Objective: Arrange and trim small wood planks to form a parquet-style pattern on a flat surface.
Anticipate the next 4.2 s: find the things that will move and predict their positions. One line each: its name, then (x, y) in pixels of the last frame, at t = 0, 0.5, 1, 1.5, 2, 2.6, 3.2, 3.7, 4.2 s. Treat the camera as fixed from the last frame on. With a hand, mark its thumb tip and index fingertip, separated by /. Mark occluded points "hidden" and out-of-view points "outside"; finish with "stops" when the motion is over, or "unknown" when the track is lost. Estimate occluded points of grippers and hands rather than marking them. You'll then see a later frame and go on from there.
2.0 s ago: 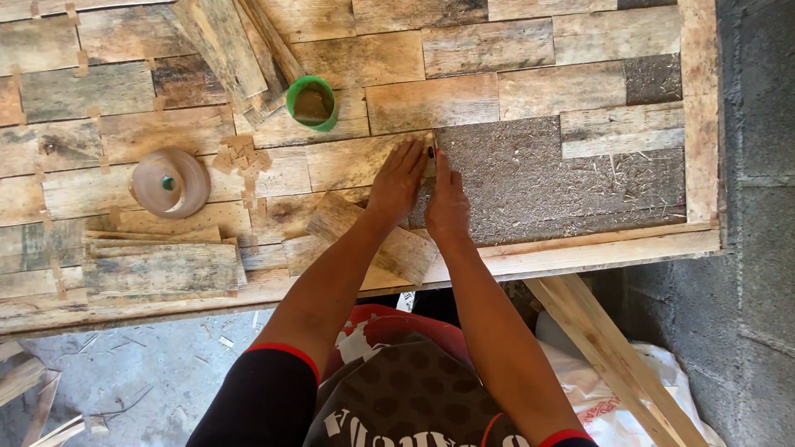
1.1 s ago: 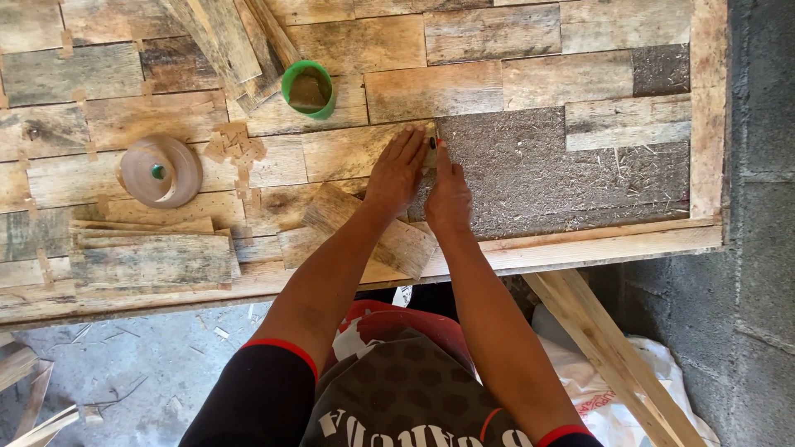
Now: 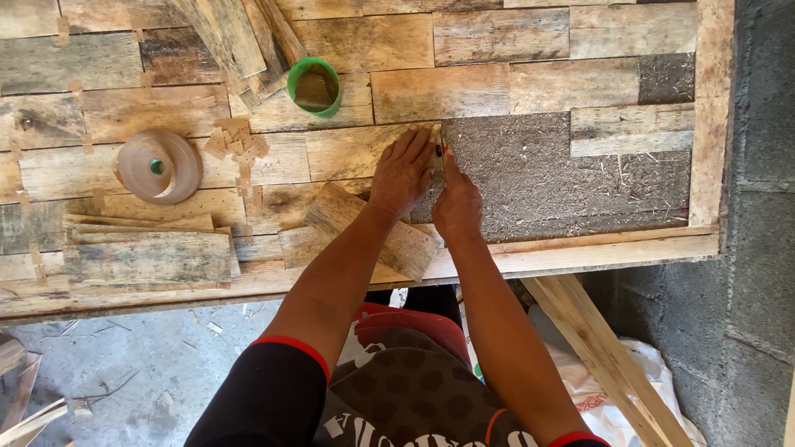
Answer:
red utility knife: (442, 149) (445, 151) (445, 159) (445, 160) (445, 167) (447, 170) (448, 173) (449, 179) (449, 180)
right hand: (446, 187)/(449, 149) (448, 189)/(450, 153) (451, 195)/(452, 158) (451, 197)/(454, 161) (452, 204)/(453, 167) (451, 206)/(455, 170) (452, 208)/(454, 171) (453, 217)/(455, 180) (455, 217)/(457, 179)

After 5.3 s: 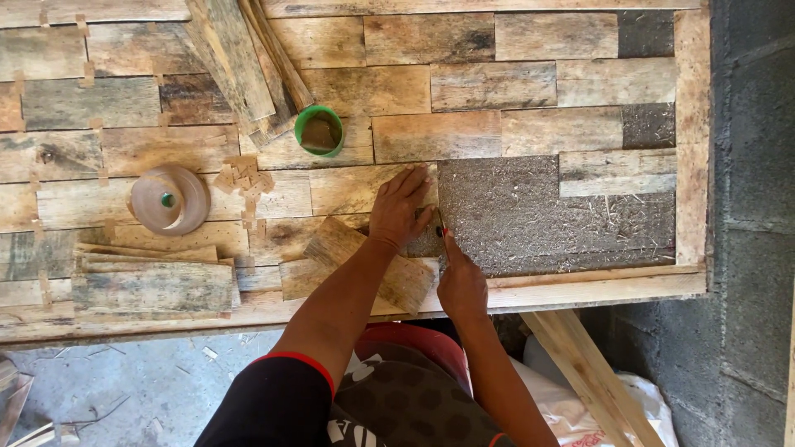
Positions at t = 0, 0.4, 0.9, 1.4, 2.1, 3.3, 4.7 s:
red utility knife: (443, 231) (445, 201) (442, 195) (441, 192) (441, 196) (444, 215) (444, 207)
right hand: (449, 269)/(450, 232) (447, 225)/(453, 192) (443, 217)/(450, 183) (443, 215)/(450, 181) (443, 218)/(446, 184) (448, 248)/(451, 214) (448, 229)/(452, 198)

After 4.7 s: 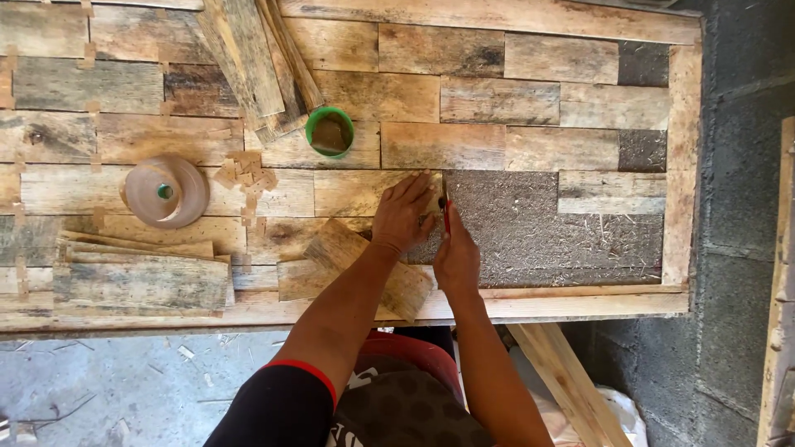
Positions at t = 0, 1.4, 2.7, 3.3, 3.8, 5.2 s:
red utility knife: (446, 212) (443, 223) (447, 207) (442, 204) (473, 262) (587, 260)
left hand: (431, 219)/(430, 190) (431, 216)/(431, 187) (431, 217)/(433, 188) (431, 216)/(431, 185) (430, 220)/(434, 187) (409, 227)/(413, 201)
right hand: (448, 234)/(454, 204) (446, 254)/(450, 220) (446, 226)/(455, 195) (443, 224)/(451, 192) (476, 282)/(472, 249) (461, 216)/(439, 186)

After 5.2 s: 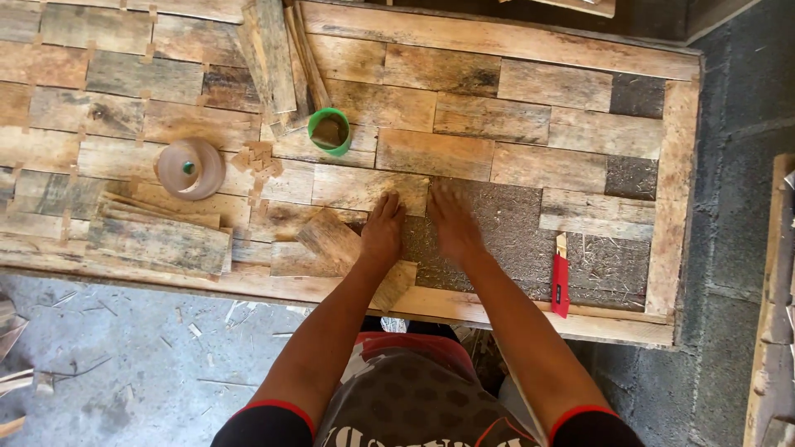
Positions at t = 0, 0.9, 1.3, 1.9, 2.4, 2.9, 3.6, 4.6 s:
red utility knife: (560, 278) (562, 265) (569, 261) (578, 282) stops
thin tan wood plank: (356, 258) (356, 258) (355, 254) (354, 254) (398, 234) (484, 211) (484, 205) (482, 202)
left hand: (396, 230)/(402, 207) (353, 225)/(348, 200) (301, 232)/(302, 211) (300, 232)/(301, 214) (334, 225)/(328, 211) (409, 222)/(416, 208) (414, 220)/(421, 207) (412, 223)/(425, 206)
right hand: (445, 226)/(426, 195) (536, 268)/(565, 251) (564, 267)/(577, 252) (410, 291)/(406, 288) (448, 264)/(455, 253) (535, 222)/(545, 214) (534, 214)/(542, 207) (522, 225)/(537, 206)

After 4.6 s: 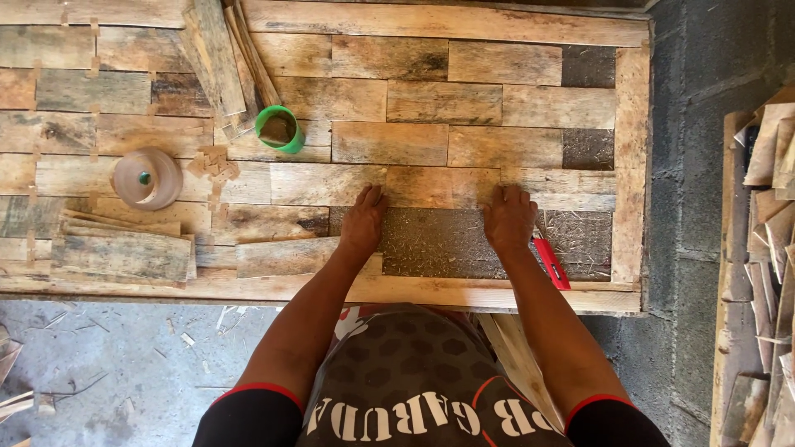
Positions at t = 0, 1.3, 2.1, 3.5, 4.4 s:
right hand: (485, 207)/(498, 186) (485, 213)/(497, 187) (553, 211)/(555, 175) (563, 209)/(555, 177) (527, 244)/(543, 234)

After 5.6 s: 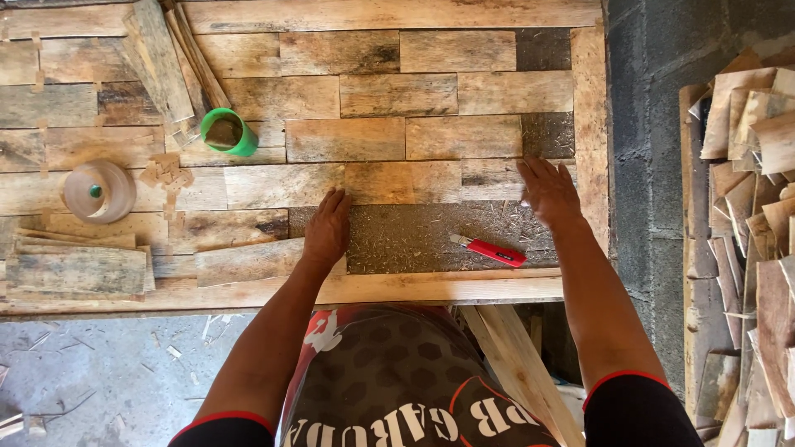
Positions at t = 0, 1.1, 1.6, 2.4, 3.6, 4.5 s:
thin tan wood plank: (404, 183) (401, 182) (401, 183) (403, 181) (395, 186) (364, 185)
left hand: (346, 218)/(348, 196) (346, 216)/(348, 193) (350, 218)/(350, 194) (351, 226)/(354, 195) (339, 206)/(345, 194) (237, 208)/(222, 189)
right hand: (521, 194)/(519, 161) (470, 191)/(469, 182) (465, 185)/(465, 177) (460, 183)/(460, 182) (459, 197)/(456, 183) (303, 216)/(296, 197)

